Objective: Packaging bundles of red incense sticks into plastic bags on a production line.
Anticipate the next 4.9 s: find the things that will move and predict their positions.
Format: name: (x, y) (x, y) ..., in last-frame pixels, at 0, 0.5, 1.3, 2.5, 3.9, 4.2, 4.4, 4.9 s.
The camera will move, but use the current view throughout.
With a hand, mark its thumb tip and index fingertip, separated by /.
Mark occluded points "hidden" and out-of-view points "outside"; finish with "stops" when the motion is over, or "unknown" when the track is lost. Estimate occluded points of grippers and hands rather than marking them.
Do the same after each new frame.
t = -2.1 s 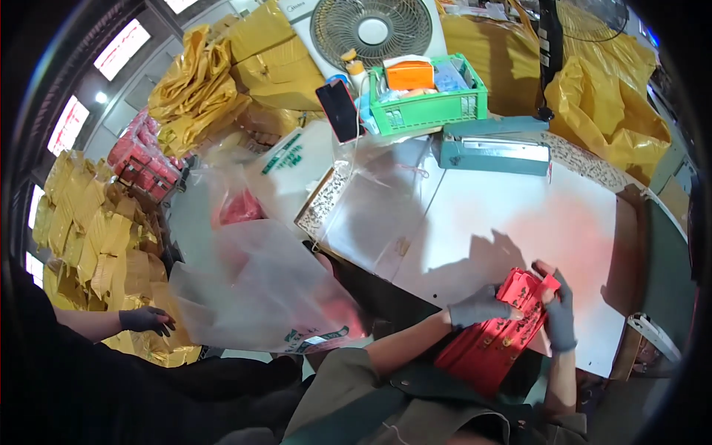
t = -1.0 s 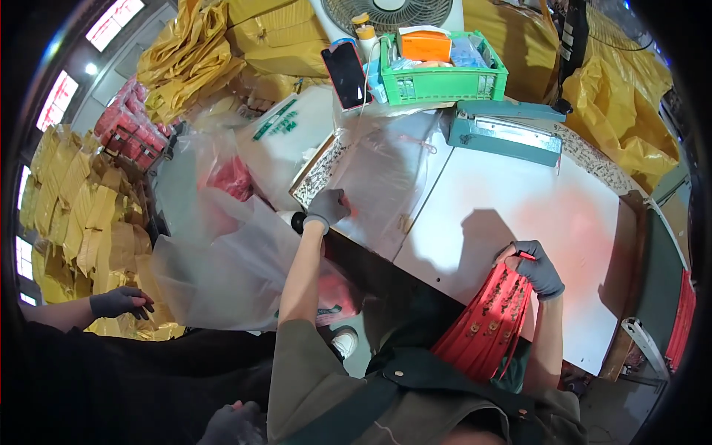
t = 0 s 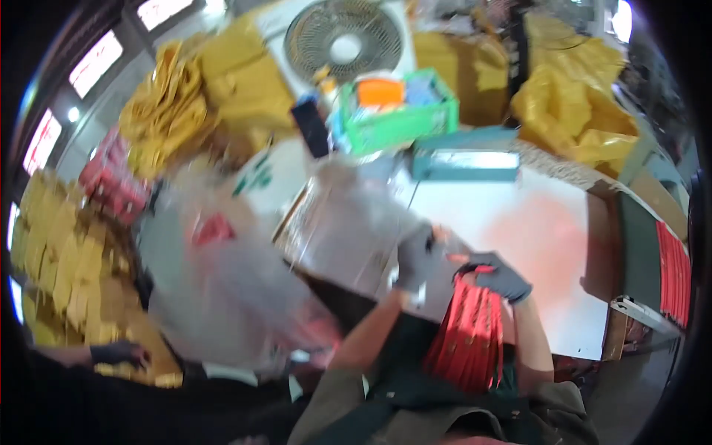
bundle of red incense packets: (469, 334) (472, 340) (464, 341) (507, 258) (467, 214) (456, 218) (452, 218) (448, 233)
small clear plastic bag: (367, 217) (407, 252) (457, 280) (506, 256) (466, 215) (456, 219) (451, 218) (448, 233)
bundle of red incense packets: (673, 273) (673, 273) (673, 273) (673, 273) (673, 273) (673, 273) (673, 273) (621, 253)
teal heat sealer lever: (467, 138) (467, 138) (467, 138) (467, 138) (453, 149) (444, 150) (454, 145) (457, 141)
left hand: (437, 234)/(435, 233) (465, 322)/(459, 305) (446, 344)/(439, 337) (466, 226)/(464, 222) (447, 180)/(452, 180) (435, 192)/(442, 193) (434, 213)/(439, 214) (518, 246)/(520, 215)
right hand: (467, 280)/(455, 270) (483, 273)/(473, 247) (482, 325)/(489, 291) (567, 279)/(564, 259) (490, 135)/(497, 140) (481, 136)/(485, 137) (494, 150)/(501, 136) (662, 248)/(670, 256)

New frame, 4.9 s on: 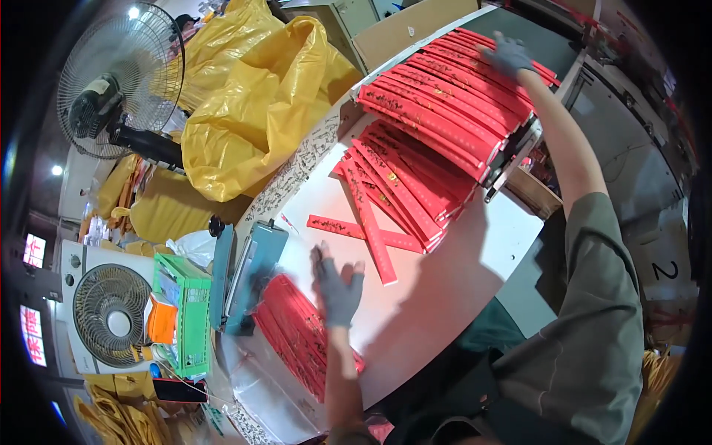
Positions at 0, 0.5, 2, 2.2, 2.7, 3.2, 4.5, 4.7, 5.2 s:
bundle of red incense packets: (439, 128) (380, 202) (379, 289) (364, 329) (429, 362) (417, 366) (413, 376) (417, 381) (422, 378)
small clear plastic bag: hidden hidden (264, 440) (264, 440) (264, 440) (264, 440) (285, 430) (283, 425) (303, 401)
left hand: (354, 267)/(321, 248) (356, 219)/(323, 210) (407, 381)/(273, 355) (404, 383)/(292, 351) (421, 368)/(398, 332) (396, 378)/(403, 349) (319, 393)/(322, 391) (297, 384)/(298, 380) (393, 378)/(361, 378)
right hand: (472, 47)/(488, 38) (370, 187)/(380, 146) (425, 312)/(399, 247) (398, 389)/(354, 268) (383, 362)/(341, 301) (348, 373)/(329, 358) (347, 378)/(343, 370) (355, 376)/(341, 371) (351, 367)/(325, 342)

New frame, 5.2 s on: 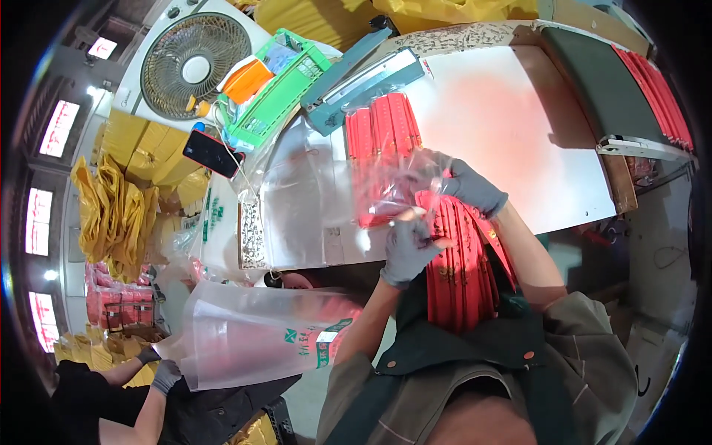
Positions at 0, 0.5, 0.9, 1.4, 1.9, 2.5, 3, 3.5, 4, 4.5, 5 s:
bundle of red incense packets: (385, 150) (385, 150) (385, 150) (385, 150) (385, 150) (385, 150) (395, 182) (407, 222) (413, 212) (337, 182) (149, 348)
small clear plastic bag: (385, 150) (385, 150) (385, 150) (385, 150) (385, 150) (385, 150) (393, 183) (403, 224) (405, 217) (318, 203) (149, 348)
bundle of red incense packets: (462, 265) (467, 247) (447, 122) (470, 204) (421, 169) (409, 147) (414, 150) (407, 216) (414, 205) (353, 160) (145, 323)
small clear plastic bag: (373, 191) (464, 225) (460, 139) (447, 163) (392, 129) (377, 120) (391, 150) (372, 223) (375, 224) (300, 217) (144, 329)
left hand: (448, 239)/(423, 218) (455, 310)/(439, 306) (384, 122)/(379, 124) (426, 153)/(404, 142) (389, 131)/(394, 125) (364, 114)/(370, 111) (376, 140)/(346, 133) (353, 190)/(369, 187) (183, 372)/(187, 381) (236, 381)/(193, 363) (238, 390)/(214, 375)
right hand: (430, 195)/(415, 165) (490, 287)/(486, 259) (562, 143)/(544, 121) (459, 171)/(470, 134) (363, 32)/(371, 6) (379, 41)/(389, 39) (413, 124)/(414, 101) (436, 183)/(407, 185) (427, 174)/(398, 181) (332, 139)/(313, 153) (120, 319)/(124, 314)

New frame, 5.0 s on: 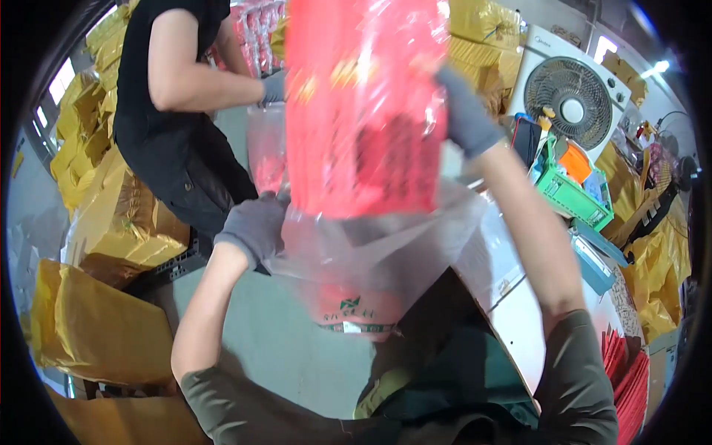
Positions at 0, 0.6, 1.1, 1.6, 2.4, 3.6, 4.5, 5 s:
bundle of red incense packets: (367, 111) (362, 297) (379, 297) (368, 305) (357, 304) stops
small clear plastic bag: (367, 111) (350, 299) hidden hidden hidden hidden hidden hidden
bundle of red incense packets: (363, 95) (362, 290) (373, 294) (360, 298) (352, 299) (358, 302) stops
small clear plastic bag: (363, 95) (356, 291) hidden hidden hidden hidden hidden hidden
bundle of red incense packets: (624, 384) (624, 384) (624, 384) (624, 384) (624, 384) (599, 378) (575, 354) (527, 390)
large translucent bag with green print: (362, 261) (362, 263) (379, 262) (363, 267) (327, 254) (365, 273) stops
left hand: (277, 247)/(279, 204) (283, 230)/(290, 186) (295, 221)/(303, 182) (285, 222)/(296, 182) (226, 177)/(237, 147) (574, 331)/(577, 324) (594, 338)/(600, 309) (530, 392)/(536, 371)
right hand: (421, 64)/(399, 65) (357, 280)/(355, 255) (503, 221)/(493, 193) (663, 239)/(662, 221) (422, 281)/(423, 271) (616, 387)/(628, 382) (591, 344)/(602, 340) (522, 410)/(531, 393)

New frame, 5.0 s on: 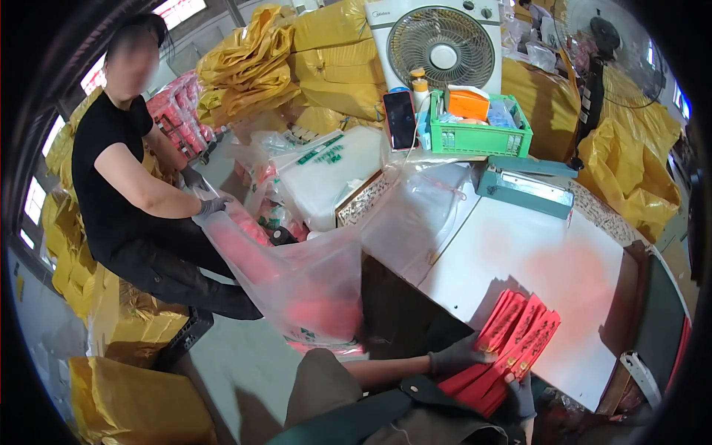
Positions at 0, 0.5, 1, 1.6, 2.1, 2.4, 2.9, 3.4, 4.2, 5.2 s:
bundle of red incense packets: (506, 350) (566, 284) (560, 303) (489, 337) (482, 330) (482, 336) (479, 336) (488, 349) (499, 327) (541, 261)
small clear plastic bag: hidden (413, 221) (413, 221) (413, 221) (414, 225) (417, 222) (420, 238) (476, 271) (499, 310) (546, 248)
left hand: (499, 353)/(507, 327) (546, 322)/(554, 251) (548, 336)/(553, 272) (479, 289)/(485, 265) (385, 230)/(384, 228) (387, 230)/(385, 227) (480, 278)/(481, 280) (515, 313)/(515, 300) (490, 328)/(477, 327) (543, 257)/(545, 238)
right hand: (509, 373)/(521, 350) (545, 327)/(579, 287) (564, 323)/(595, 292) (508, 304)/(502, 301) (504, 298)/(499, 295) (505, 301)/(500, 296) (499, 296)/(496, 289) (513, 304)/(517, 275) (528, 353)/(535, 338) (569, 180)/(580, 177)

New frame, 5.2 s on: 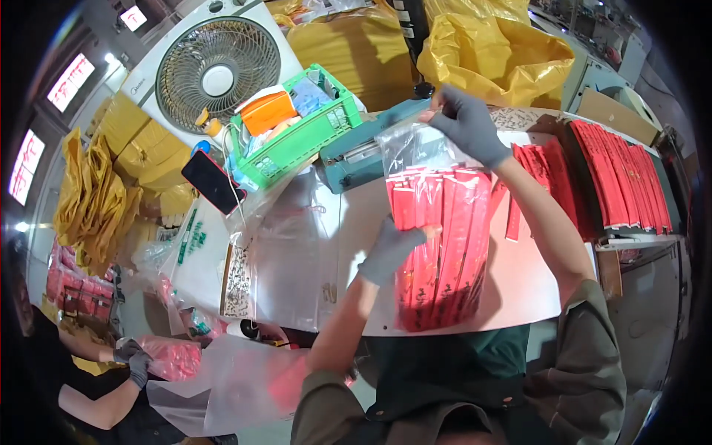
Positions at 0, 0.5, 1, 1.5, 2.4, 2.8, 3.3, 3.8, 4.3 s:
bundle of red incense packets: (441, 247) (417, 206) (415, 213) (398, 234) stops
small clear plastic bag: (437, 228) (417, 202) (414, 210) (398, 228) (396, 236) stops
bundle of red incense packets: (595, 180) (595, 180) (595, 180) (585, 189) (515, 197) (514, 208) (487, 307) (518, 263) (473, 348)
left hand: (442, 233)/(432, 205) (391, 180)/(388, 172) (384, 202)/(387, 193) (454, 222)/(448, 196) (520, 194)/(498, 161) (522, 199)/(499, 173) (500, 342)/(497, 297) (520, 320)/(493, 224) (486, 329)/(473, 278)
right hand: (424, 122)/(437, 107) (414, 109)/(425, 109) (415, 117)/(425, 108) (581, 162)/(580, 149) (547, 174)/(563, 168) (525, 188)/(534, 174) (501, 334)/(507, 291) (536, 308)/(567, 188) (493, 300)/(468, 252)

